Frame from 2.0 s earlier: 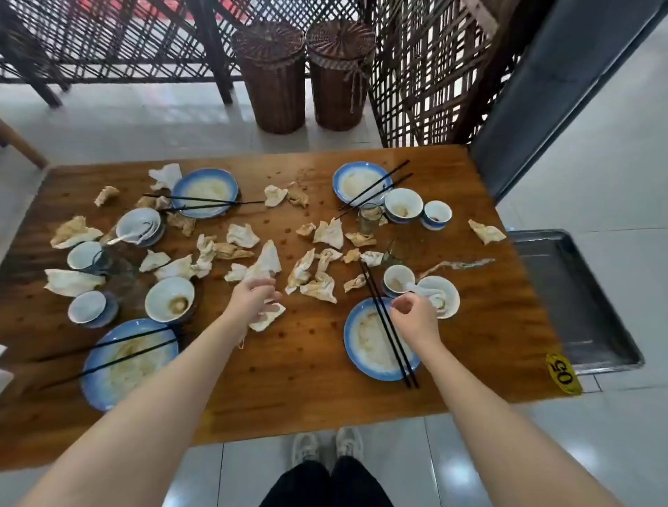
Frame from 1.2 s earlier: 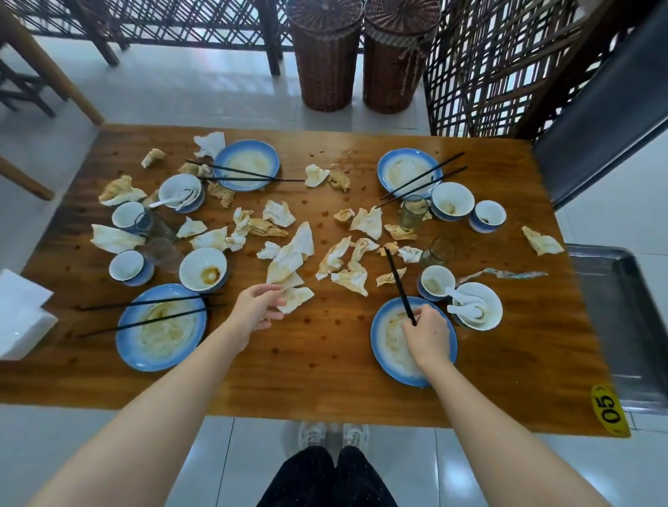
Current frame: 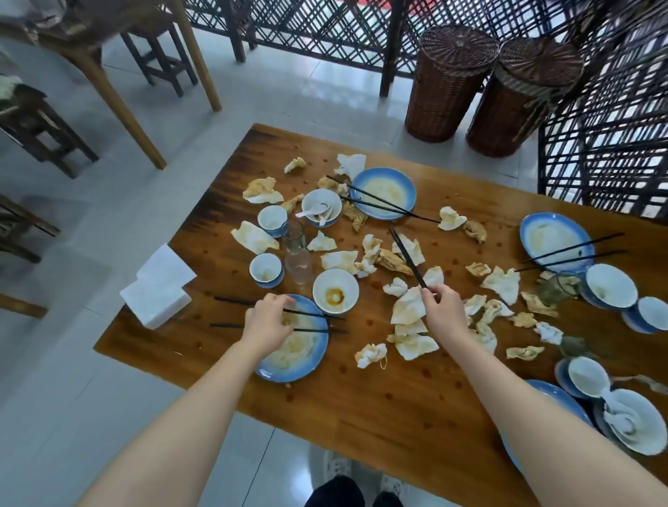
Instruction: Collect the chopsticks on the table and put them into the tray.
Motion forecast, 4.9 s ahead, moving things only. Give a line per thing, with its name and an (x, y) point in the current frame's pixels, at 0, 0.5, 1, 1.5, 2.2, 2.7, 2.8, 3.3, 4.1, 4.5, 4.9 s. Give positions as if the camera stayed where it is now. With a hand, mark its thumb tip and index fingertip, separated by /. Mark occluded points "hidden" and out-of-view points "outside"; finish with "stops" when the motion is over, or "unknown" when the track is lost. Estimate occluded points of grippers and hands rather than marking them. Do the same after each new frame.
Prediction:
pair of black chopsticks: (413, 268) (413, 269) (411, 275) (488, 266) (580, 233) (562, 244) (560, 242) (567, 208) (501, 220) (496, 225) (512, 243)
pair of black chopsticks: (280, 317) (280, 320) (286, 298) (375, 256) (459, 221) (454, 224) (451, 223) (442, 208) (381, 186) (387, 186) (389, 197)
pair of black chopsticks: (572, 253) (572, 253) (572, 253) (572, 253) (572, 253) (572, 253) (567, 253) (558, 205) (501, 217) (499, 225) (515, 243)
left hand: (292, 322)/(294, 302) (286, 320)/(294, 318) (287, 300)/(292, 290) (371, 259)/(374, 249) (459, 234)/(450, 221) (451, 238)/(441, 228) (448, 237)/(438, 228) (439, 225)/(428, 213) (380, 202)/(374, 189) (385, 203)/(385, 188) (390, 209)/(390, 201)
right hand: (424, 287)/(420, 290) (420, 290)/(419, 288) (412, 292)/(416, 284) (486, 292)/(488, 287) (578, 256)/(579, 242) (563, 260)/(552, 251) (563, 255)/(554, 252) (563, 214)/(560, 210) (482, 213)/(479, 215) (475, 221)/(478, 217) (494, 239)/(496, 236)

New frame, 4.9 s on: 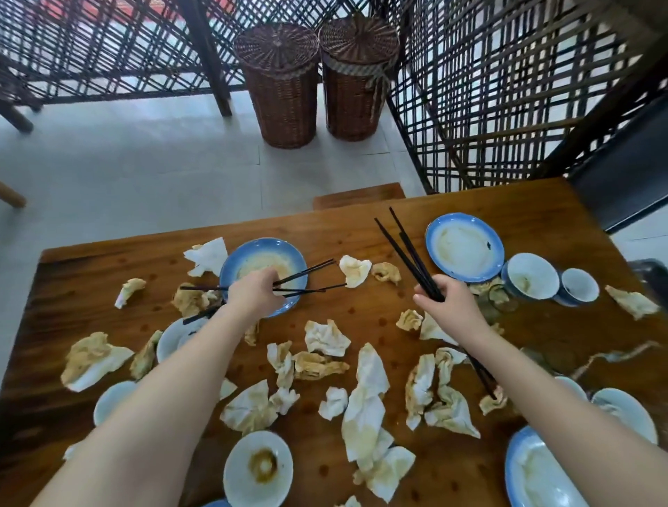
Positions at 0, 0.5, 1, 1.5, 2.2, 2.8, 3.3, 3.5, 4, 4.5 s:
pair of black chopsticks: (434, 296) (455, 303) (514, 338) outside outside outside outside outside outside outside
pair of black chopsticks: (273, 284) (268, 272) (325, 269) (569, 422) outside outside outside outside outside outside
pair of black chopsticks: (436, 293) (458, 301) (520, 338) outside outside outside outside outside outside outside
pair of black chopsticks: (266, 290) (268, 274) (329, 274) (570, 421) outside outside outside outside outside outside
left hand: (282, 295)/(278, 284) (286, 268)/(280, 269) (339, 231)/(346, 256) (582, 376)/(588, 401) outside outside outside outside outside outside
right hand: (412, 294)/(413, 289) (433, 301)/(434, 297) (486, 330)/(487, 322) outside outside outside outside outside outside outside

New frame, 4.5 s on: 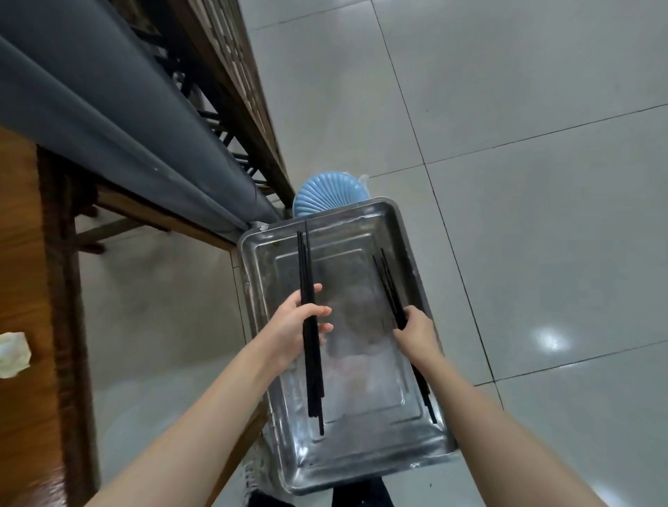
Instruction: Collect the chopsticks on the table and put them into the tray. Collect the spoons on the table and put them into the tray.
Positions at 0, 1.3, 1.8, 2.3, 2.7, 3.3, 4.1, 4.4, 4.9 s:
pair of black chopsticks: (403, 327) (399, 304) stops
pair of black chopsticks: (311, 329) (401, 315) (392, 308) stops
pair of black chopsticks: (405, 327) (401, 304) stops
pair of black chopsticks: (313, 329) (403, 315) (394, 308) stops
left hand: (327, 312)/(325, 287) (401, 315)/(409, 297) (382, 318)/(381, 292) (175, 398)/(187, 358) outside outside outside outside outside
right hand: (399, 332)/(398, 320) (459, 323)/(453, 305) (460, 318)/(452, 301) (283, 380)/(271, 349) outside outside outside outside outside

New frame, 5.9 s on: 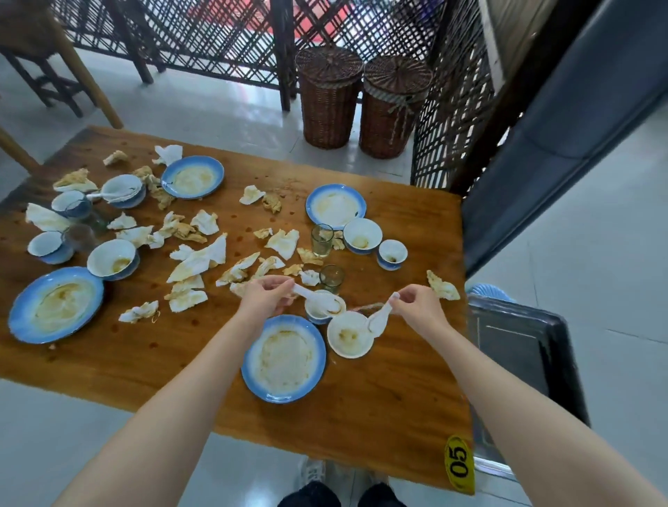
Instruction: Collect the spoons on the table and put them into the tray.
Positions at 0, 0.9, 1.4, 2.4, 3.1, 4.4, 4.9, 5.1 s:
white ceramic spoon: (318, 299) (481, 343) (510, 341) (535, 358) (552, 368) (552, 368) hidden hidden
white ceramic spoon: (381, 317) (549, 385) (573, 386) (548, 380) (548, 380) (548, 380) hidden hidden
left hand: (293, 279)/(294, 279) (477, 316)/(474, 319) (505, 327)/(509, 328) (548, 364)/(551, 364) (543, 354)/(536, 351) (260, 285)/(261, 276) (187, 282)/(189, 274) (156, 274)/(159, 265)
right hand: (388, 295)/(391, 297) (581, 384)/(579, 389) (606, 394)/(601, 396) (604, 427)/(598, 422) (614, 398)/(608, 393) (388, 281)/(393, 272) (317, 252)/(318, 242) (292, 237)/(291, 227)

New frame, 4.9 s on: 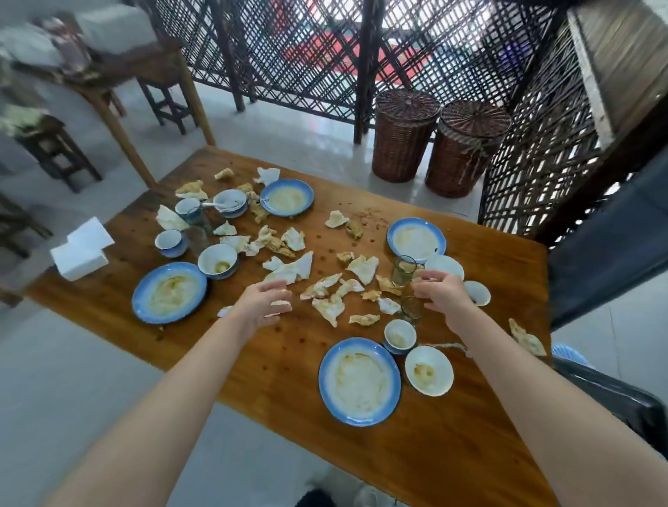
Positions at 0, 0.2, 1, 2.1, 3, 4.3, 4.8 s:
white ceramic spoon: (221, 205) (221, 205) (221, 205) (215, 189) (236, 192) (461, 363) (529, 353)
white ceramic spoon: hidden hidden (231, 208) (231, 208) (275, 210) (553, 492) (631, 455)
left hand: (291, 292)/(290, 285) (265, 281)/(266, 273) (193, 200)/(198, 196) (194, 192)/(200, 187) (216, 197)/(227, 192) (431, 389)/(445, 384) (524, 366)/(532, 363)
right hand: (410, 284)/(413, 273) (387, 265)/(389, 255) (263, 224)/(267, 220) (234, 214)/(239, 212) (261, 219)/(264, 215) outside (633, 478)/(652, 479)

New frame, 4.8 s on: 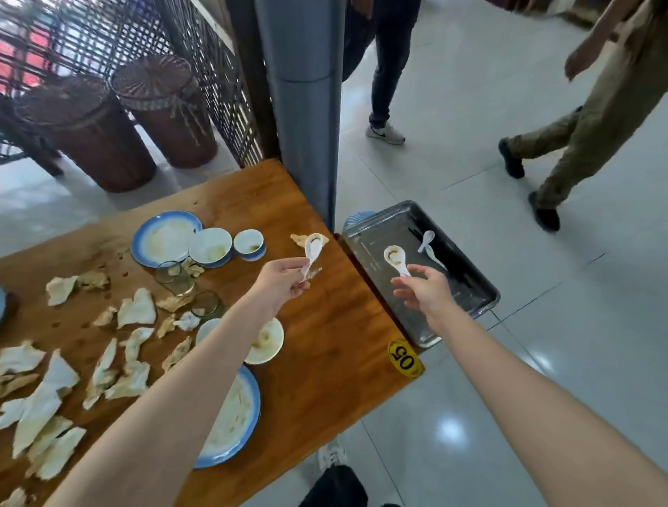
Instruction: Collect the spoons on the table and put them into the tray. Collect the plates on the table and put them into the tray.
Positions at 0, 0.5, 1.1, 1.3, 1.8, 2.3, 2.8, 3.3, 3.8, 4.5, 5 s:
white ceramic spoon: (312, 252) (338, 233) (382, 241) (390, 245) (428, 253) (442, 272) stops
white ceramic spoon: (398, 260) (425, 251) (445, 240) (439, 241) (446, 248) stops
left hand: (303, 272)/(309, 263) (345, 239)/(346, 236) (395, 236)/(394, 234) (403, 238)/(403, 236) (442, 242)/(440, 241) (438, 239)/(434, 238) (375, 224)/(369, 221) (268, 276)/(264, 268) (173, 346)/(165, 337) (154, 479)/(147, 461) (155, 453)/(150, 434)
right hand: (401, 277)/(407, 268) (430, 247)/(431, 247) (454, 229)/(450, 233) (456, 238)/(448, 238) (483, 247)/(479, 248) (484, 229)/(478, 230) (421, 210)/(417, 206) (333, 235)/(330, 226) (265, 271)/(263, 263) (257, 368)/(253, 358) (269, 394)/(266, 381)

